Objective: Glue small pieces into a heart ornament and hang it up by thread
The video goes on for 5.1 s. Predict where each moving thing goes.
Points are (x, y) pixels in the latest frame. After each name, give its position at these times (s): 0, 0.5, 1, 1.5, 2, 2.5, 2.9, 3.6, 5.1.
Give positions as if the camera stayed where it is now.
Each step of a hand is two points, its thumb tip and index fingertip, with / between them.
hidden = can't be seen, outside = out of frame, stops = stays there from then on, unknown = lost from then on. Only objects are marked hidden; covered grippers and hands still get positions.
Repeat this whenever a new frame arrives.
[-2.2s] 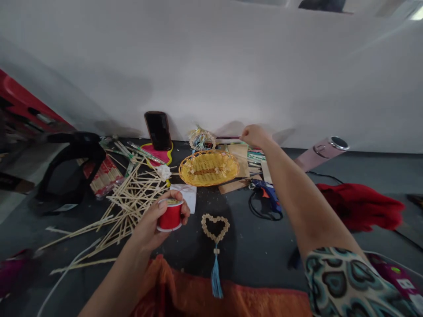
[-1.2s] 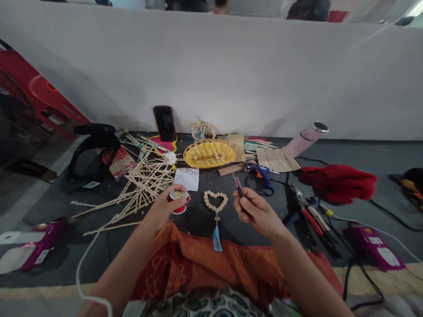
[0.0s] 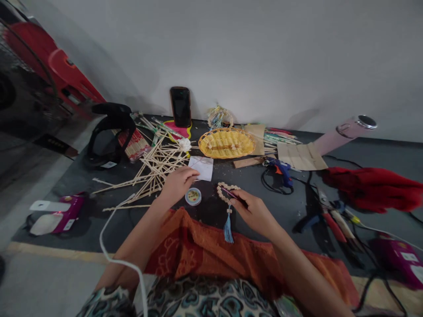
purple craft knife: (235, 197) (247, 201) (232, 193) (218, 182) (215, 181) (220, 179) (221, 178) (222, 176) (246, 182)
left hand: (197, 177)/(200, 177) (208, 184)/(209, 187) (209, 173)/(205, 177) (205, 172)/(202, 174) (205, 172)/(204, 171) (210, 178)/(209, 179) (211, 178)/(209, 183) (214, 175)/(212, 180) (190, 170)/(185, 157)
right hand: (232, 199)/(227, 196) (242, 205)/(239, 203) (229, 196)/(225, 190) (224, 186)/(220, 180) (222, 186)/(218, 181) (221, 184)/(219, 178) (226, 181)/(222, 177) (227, 179)/(225, 176) (247, 188)/(244, 181)

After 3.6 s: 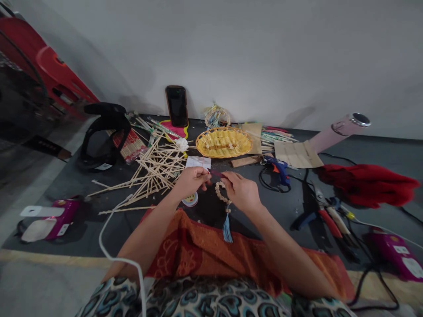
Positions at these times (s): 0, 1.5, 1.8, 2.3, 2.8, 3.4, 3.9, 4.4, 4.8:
red thread spool: (190, 199) (190, 199) (193, 198) (219, 137) (226, 139) (230, 137) stops
purple craft knife: (220, 176) (244, 182) (258, 196) (259, 198) hidden hidden (262, 202) stops
piece of red thread: hidden (198, 169) (198, 169) (198, 169) (198, 169) (202, 167) (198, 162) (220, 173) (231, 188)
left hand: (212, 176)/(210, 180) (188, 170)/(183, 157) (195, 200)/(196, 192) (216, 133)/(212, 132) (224, 135)/(220, 127) (204, 174)/(197, 170) (197, 163)/(197, 166) (220, 173)/(218, 181) (215, 183)/(212, 190)
right hand: (225, 179)/(223, 176) (245, 187)/(242, 181) (265, 201)/(261, 196) (262, 202)/(260, 194) (253, 194)/(248, 188) (209, 157)/(208, 158) (247, 123)/(252, 108) (225, 174)/(221, 177) (258, 193)/(255, 197)

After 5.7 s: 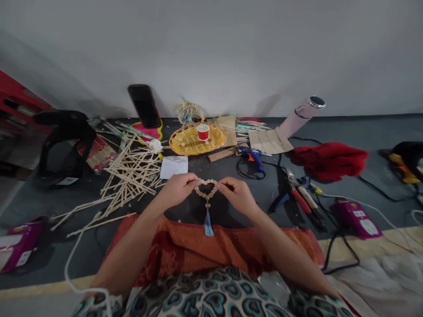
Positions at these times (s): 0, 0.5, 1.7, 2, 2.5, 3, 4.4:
piece of red thread: (208, 182) (219, 174) (215, 170) (217, 171) (217, 168) (206, 168) (206, 170)
left hand: (200, 181)/(198, 187) (201, 179)/(202, 177) (207, 170)/(215, 176) (208, 176)/(213, 179) (206, 174)/(211, 174) (198, 164)/(199, 158) (200, 166)/(202, 174)
right hand: (218, 185)/(217, 190) (237, 170)/(235, 173) (221, 165)/(217, 165) (223, 164)/(220, 163) (224, 162)/(221, 162) (214, 167)/(212, 173) (210, 173)/(206, 168)

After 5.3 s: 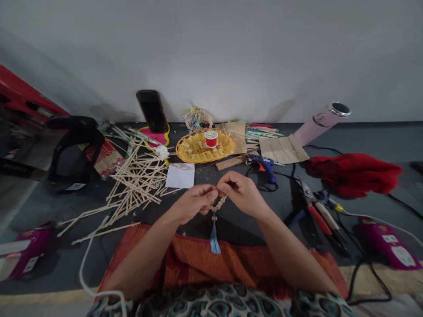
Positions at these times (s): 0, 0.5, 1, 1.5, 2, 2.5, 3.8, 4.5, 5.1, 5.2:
piece of red thread: (217, 188) (221, 187) (214, 187) (220, 181) (216, 183) (213, 184) (214, 181) (227, 170) (219, 180) (218, 180)
left hand: (219, 192)/(221, 200) (219, 190)/(216, 198) (213, 188)/(212, 194) (207, 184)/(204, 189) (208, 184)/(206, 189) (209, 185)/(209, 188) (207, 180)/(208, 178) (222, 194)/(226, 195) (212, 187)/(212, 188) (212, 187)/(212, 188)
right hand: (219, 185)/(220, 191) (224, 178)/(230, 195) (219, 183)/(221, 190) (235, 171)/(235, 174) (233, 169)/(233, 173) (220, 186)/(218, 189) (222, 183)/(220, 186) (227, 171)/(226, 172) (230, 169)/(232, 173) (231, 168)/(233, 172)

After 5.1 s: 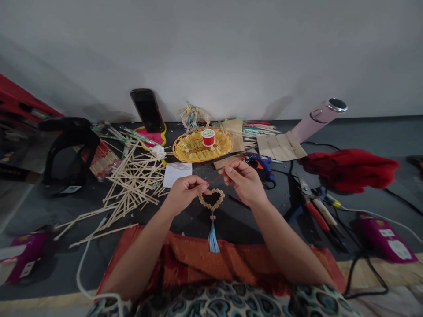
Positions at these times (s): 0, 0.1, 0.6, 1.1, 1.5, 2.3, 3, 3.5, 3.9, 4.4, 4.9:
piece of red thread: (215, 179) (215, 179) (208, 175) (219, 169) (210, 181) (210, 185) (220, 182) stops
left hand: (209, 186)/(209, 188) (209, 186)/(209, 187) (197, 174)/(198, 172) (204, 178)/(204, 179) (210, 183)/(210, 183) (210, 184)/(209, 186) (219, 190)/(214, 193) (218, 190)/(214, 193) (220, 195)/(216, 198) (217, 191)/(213, 193) (217, 191)/(213, 195)
right hand: (227, 168)/(229, 171) (227, 167)/(230, 171) (217, 177)/(220, 179) (237, 162)/(239, 157) (214, 183)/(208, 181) (215, 190)/(213, 186) (223, 178)/(223, 174) (225, 176)/(226, 172) (226, 175)/(225, 174) (221, 180)/(221, 180) (224, 179)/(225, 176)

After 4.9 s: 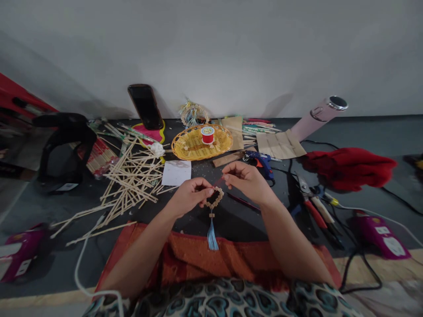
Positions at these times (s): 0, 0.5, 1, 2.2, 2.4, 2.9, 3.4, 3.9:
piece of red thread: (218, 181) (219, 180) (213, 174) (213, 178) (213, 179) (213, 180) (204, 178) (235, 169)
left hand: (216, 190)/(212, 193) (214, 188)/(210, 191) (208, 181)/(206, 183) (209, 183)/(207, 184) (208, 183)/(206, 185) (203, 182)/(201, 184) (186, 172)/(186, 175) (204, 187)/(207, 182)
right hand: (224, 177)/(224, 174) (226, 176)/(226, 172) (227, 171)/(223, 165) (226, 169)/(225, 174) (225, 171)/(226, 176) (223, 178)/(226, 181) (226, 182)/(227, 186) (265, 154)/(264, 158)

